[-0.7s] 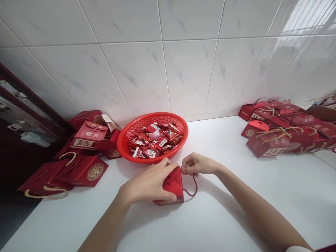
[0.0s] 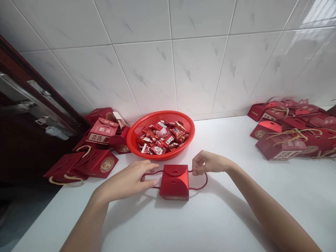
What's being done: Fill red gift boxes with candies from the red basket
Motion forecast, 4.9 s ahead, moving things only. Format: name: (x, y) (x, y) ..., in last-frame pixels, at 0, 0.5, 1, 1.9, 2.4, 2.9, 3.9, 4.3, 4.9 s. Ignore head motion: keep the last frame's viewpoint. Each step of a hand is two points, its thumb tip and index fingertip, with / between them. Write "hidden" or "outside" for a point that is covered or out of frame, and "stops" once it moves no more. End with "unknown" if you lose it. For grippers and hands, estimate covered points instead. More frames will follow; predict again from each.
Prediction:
red gift box with red cord handles: (175, 182) (175, 185) (187, 181) hidden hidden hidden (301, 167) stops
red gift box with white interior: (100, 163) (100, 163) (100, 163) (100, 163) (100, 163) (108, 166) (167, 172) (165, 176) (167, 180)
left hand: (161, 180)/(165, 166) (158, 164)/(155, 178) (178, 157)/(184, 151) (110, 182)/(116, 176) unknown
right hand: (194, 177)/(196, 175) (198, 157)/(197, 157) (184, 161)/(186, 156) unknown

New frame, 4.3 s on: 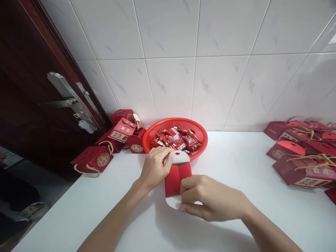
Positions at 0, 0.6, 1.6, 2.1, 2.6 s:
red gift box with white interior: (177, 181) (177, 186) (181, 184) (185, 186) (187, 188)
left hand: (173, 152)/(175, 157) (172, 168)/(182, 170) (181, 169)/(172, 184) (163, 185)/(176, 171) (170, 179)/(182, 169)
right hand: (181, 208)/(189, 215) (180, 199)/(180, 186) (194, 183)/(187, 184) (208, 180)/(196, 180) unknown

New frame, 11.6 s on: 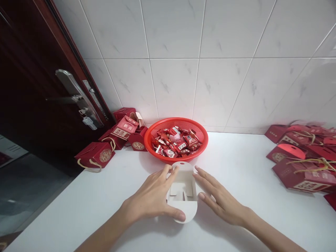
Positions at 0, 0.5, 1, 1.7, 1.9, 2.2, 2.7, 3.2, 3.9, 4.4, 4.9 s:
dark red candy packet with white label: hidden hidden hidden hidden (180, 137) (182, 136) (194, 131) (200, 129) (198, 129) stops
pink candy packet: (175, 137) (175, 137) (175, 137) (175, 137) (175, 137) (175, 137) (175, 137) (175, 137) (177, 136) (180, 131) (186, 126)
left hand: (185, 220)/(180, 166) (184, 191)/(187, 184) (173, 142)/(175, 142) (184, 137)/(184, 136) (182, 140)/(182, 135) (180, 141)/(182, 128) (178, 148)/(183, 146) (167, 133)/(172, 132) (171, 138)/(176, 138) (179, 132)/(182, 132) (182, 133)/(180, 126)
right hand: (200, 195)/(192, 174) (187, 147)/(182, 146) (182, 150)/(178, 148) (181, 142)/(179, 139) (184, 142)/(180, 132) (181, 136)/(183, 134) (190, 129)/(191, 132) (197, 125)/(196, 127) (192, 130)/(195, 130) (190, 128)/(193, 130) (185, 130)/(191, 124)

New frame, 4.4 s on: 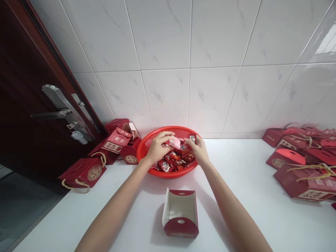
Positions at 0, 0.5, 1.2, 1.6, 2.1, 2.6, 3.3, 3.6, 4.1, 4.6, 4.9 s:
pink candy packet: (174, 143) (179, 138) (176, 141) (175, 145) (177, 143) (179, 142) (185, 140) stops
left hand: (174, 144)/(177, 142) (176, 145)/(174, 137) (173, 145)/(171, 136) (176, 145)/(176, 141) (177, 145)/(176, 141) (175, 144)/(178, 145) (172, 159)/(178, 155) (173, 154)/(177, 149) (168, 150)/(176, 148) (170, 162)/(174, 153) (175, 160)/(179, 154)
right hand: (185, 139)/(188, 140) (179, 142)/(186, 134) (182, 139)/(186, 143) (181, 139)/(184, 145) (183, 137)/(186, 141) (183, 136)/(182, 138) (183, 141)/(186, 139) stops

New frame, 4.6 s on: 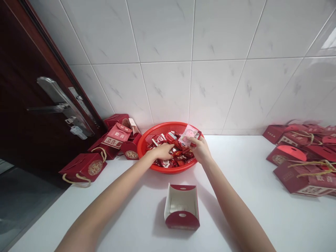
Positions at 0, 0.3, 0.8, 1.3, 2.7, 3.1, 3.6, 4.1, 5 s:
dark red candy packet with white label: (198, 134) (198, 135) (197, 135) (197, 136) (188, 139) (185, 140) (189, 140) (188, 139) (188, 136)
pink candy packet: (188, 136) (188, 136) (188, 135) (187, 136) (181, 135) (179, 141) (177, 140) (174, 140) (172, 139)
left hand: (171, 158)/(174, 149) (175, 155)/(179, 150) (176, 154)/(182, 148) (181, 161)/(182, 155) (178, 144)/(176, 133) (180, 144)/(179, 138) (178, 140)/(179, 139) (179, 142)/(177, 134) (175, 138)/(175, 135)
right hand: (186, 137)/(188, 135) (186, 136)/(188, 136) (186, 136)/(188, 135) (185, 137)/(187, 135) (179, 144)/(178, 138) (183, 145)/(181, 138) (185, 134)/(182, 136) (179, 139)/(179, 138) (183, 137)/(181, 135)

